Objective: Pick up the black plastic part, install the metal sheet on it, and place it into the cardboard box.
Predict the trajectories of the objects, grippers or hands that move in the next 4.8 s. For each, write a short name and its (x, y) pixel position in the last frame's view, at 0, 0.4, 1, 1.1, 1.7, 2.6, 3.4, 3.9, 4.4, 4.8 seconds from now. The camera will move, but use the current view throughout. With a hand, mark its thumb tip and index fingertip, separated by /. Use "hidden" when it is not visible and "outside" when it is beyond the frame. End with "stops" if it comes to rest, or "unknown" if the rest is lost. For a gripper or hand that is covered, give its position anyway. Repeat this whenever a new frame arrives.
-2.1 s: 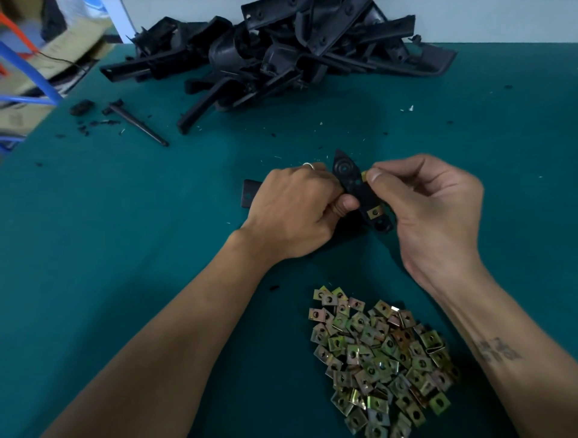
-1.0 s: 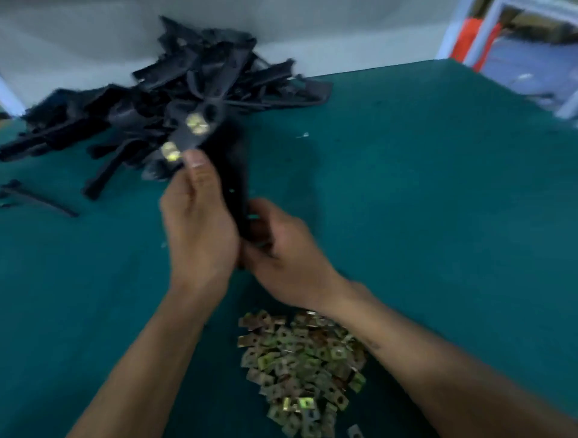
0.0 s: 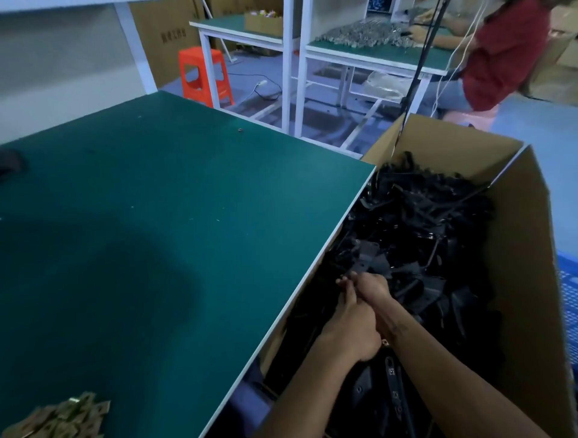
black plastic part: (9, 163) (9, 163) (9, 163) (9, 163) outside outside outside outside outside outside
left hand: (362, 328)/(357, 293) (341, 326)/(337, 297) outside/(3, 286) outside outside outside outside outside outside outside
right hand: (350, 277)/(345, 280) (323, 268)/(323, 270) (254, 205)/(243, 192) (167, 242)/(147, 238) outside outside outside outside outside outside

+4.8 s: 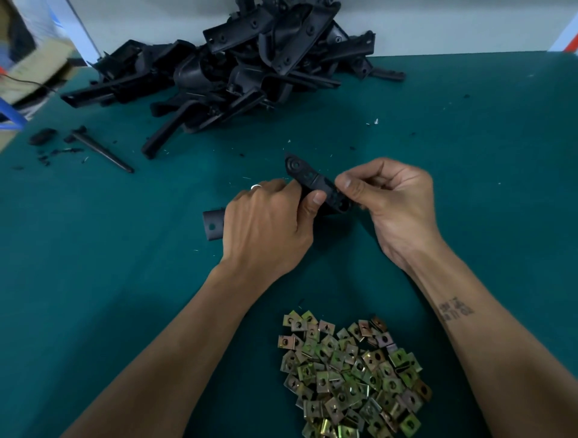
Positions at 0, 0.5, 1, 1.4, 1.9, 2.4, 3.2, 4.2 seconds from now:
black plastic part: (305, 193) (300, 194) (299, 196) (293, 195) (278, 191) (268, 191) (286, 196) (308, 214)
small metal clip: (339, 183) (339, 184) (338, 187) (332, 192) (315, 180) (307, 176) (323, 191) (344, 219)
small metal clip: hidden hidden hidden hidden hidden (309, 320) (316, 277) (334, 183)
left hand: (318, 185)/(291, 210) (318, 183)/(289, 208) (318, 185)/(289, 208) (310, 184)/(283, 208) (294, 171)/(269, 211) (281, 167)/(269, 209) (296, 177)/(276, 213) (318, 194)/(302, 217)
right hand: (337, 181)/(349, 179) (342, 179)/(343, 173) (339, 184)/(346, 178) (355, 170)/(342, 192) (347, 214)/(344, 209) (302, 317)/(296, 312) (322, 285)/(323, 285) (337, 180)/(345, 175)

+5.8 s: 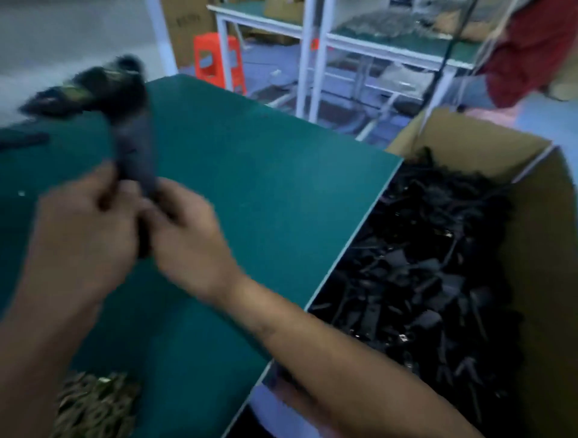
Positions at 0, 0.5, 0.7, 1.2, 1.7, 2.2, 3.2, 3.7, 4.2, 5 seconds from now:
black plastic part: (129, 135) (412, 212) (401, 229) hidden hidden hidden hidden hidden hidden hidden
right hand: (140, 205)/(134, 199) (406, 229)/(403, 229) (389, 240)/(387, 239) (387, 238)/(380, 230) (208, 234)/(183, 239) outside (16, 196)/(24, 179) outside outside outside

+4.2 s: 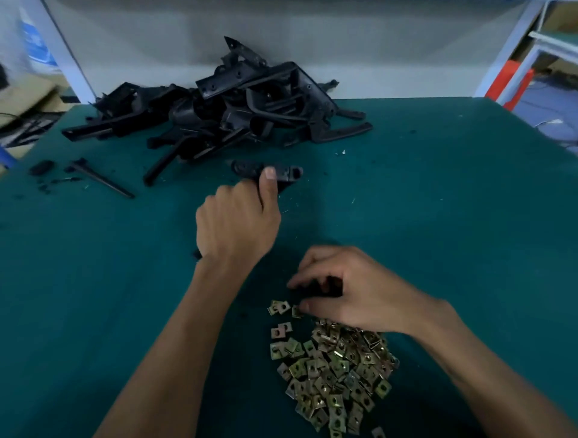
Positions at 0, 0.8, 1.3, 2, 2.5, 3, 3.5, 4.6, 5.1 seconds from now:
black plastic part: (257, 182) (275, 209) (282, 213) (294, 214) (292, 215) (293, 216) (290, 217) (282, 211) (291, 216)
small metal clip: (297, 312) (315, 265) (336, 222) (324, 204) (322, 206) (323, 209) (319, 208) (306, 208) (320, 218)
small metal clip: hidden hidden (310, 318) (310, 318) (310, 318) (310, 318) (310, 318) (311, 317) (308, 263)
left hand: (267, 166)/(255, 209) (285, 191)/(266, 229) (291, 198)/(269, 232) (309, 212)/(283, 222) (311, 210)/(285, 216) (309, 210)/(286, 218) (304, 209)/(284, 219) (281, 197)/(268, 225) (292, 202)/(276, 229)
right hand: (298, 300)/(288, 285) (314, 264)/(302, 263) (338, 223)/(333, 216) (325, 204)/(326, 197) (323, 204)/(328, 201) (325, 200)/(333, 214) (328, 201)/(329, 213) (309, 318)/(309, 313) (309, 271)/(312, 259)

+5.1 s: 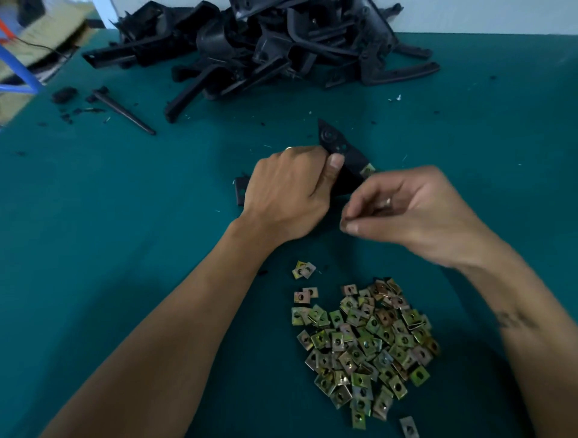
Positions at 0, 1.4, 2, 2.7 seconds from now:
black plastic part: (332, 164) (355, 181) stops
small metal clip: (368, 171) (382, 192) (381, 195) (378, 194)
small metal clip: (345, 224) (371, 157) (373, 158) (368, 160)
left hand: (334, 148)/(311, 179) (356, 173)/(334, 188) (356, 174)/(334, 190) (351, 174)/(331, 190)
right hand: (346, 233)/(352, 219) (373, 158)/(382, 153) (376, 157)/(384, 156) (367, 165)/(378, 162)

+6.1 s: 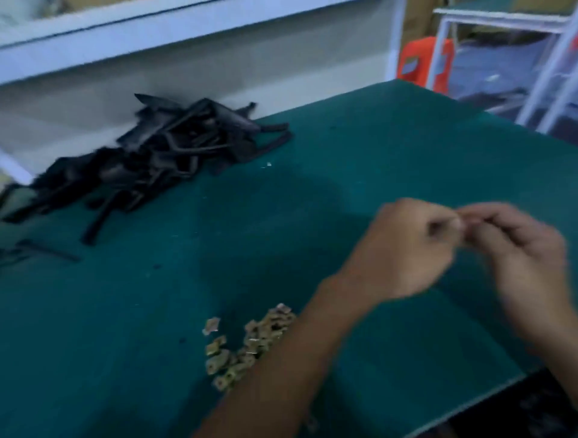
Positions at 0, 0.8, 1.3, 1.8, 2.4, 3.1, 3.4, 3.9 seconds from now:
black plastic part: (262, 148) (253, 144) (186, 164) (122, 206) (171, 244) (179, 243) stops
small metal clip: hidden hidden hidden hidden (203, 309) (223, 219) (222, 225) (218, 230)
left hand: (445, 223)/(439, 249) (189, 225)/(199, 220) (213, 211)/(186, 178) (113, 190)/(127, 181) (179, 227)/(175, 220) (200, 229)/(194, 222) (203, 232)/(198, 229) (201, 234)/(203, 237)
right hand: (473, 223)/(463, 216) (242, 165)/(240, 148) (166, 186)/(193, 153) (168, 221)/(170, 239) (206, 307)/(199, 300) (227, 218)/(228, 212) (223, 224)/(225, 216) (217, 225)/(220, 225)

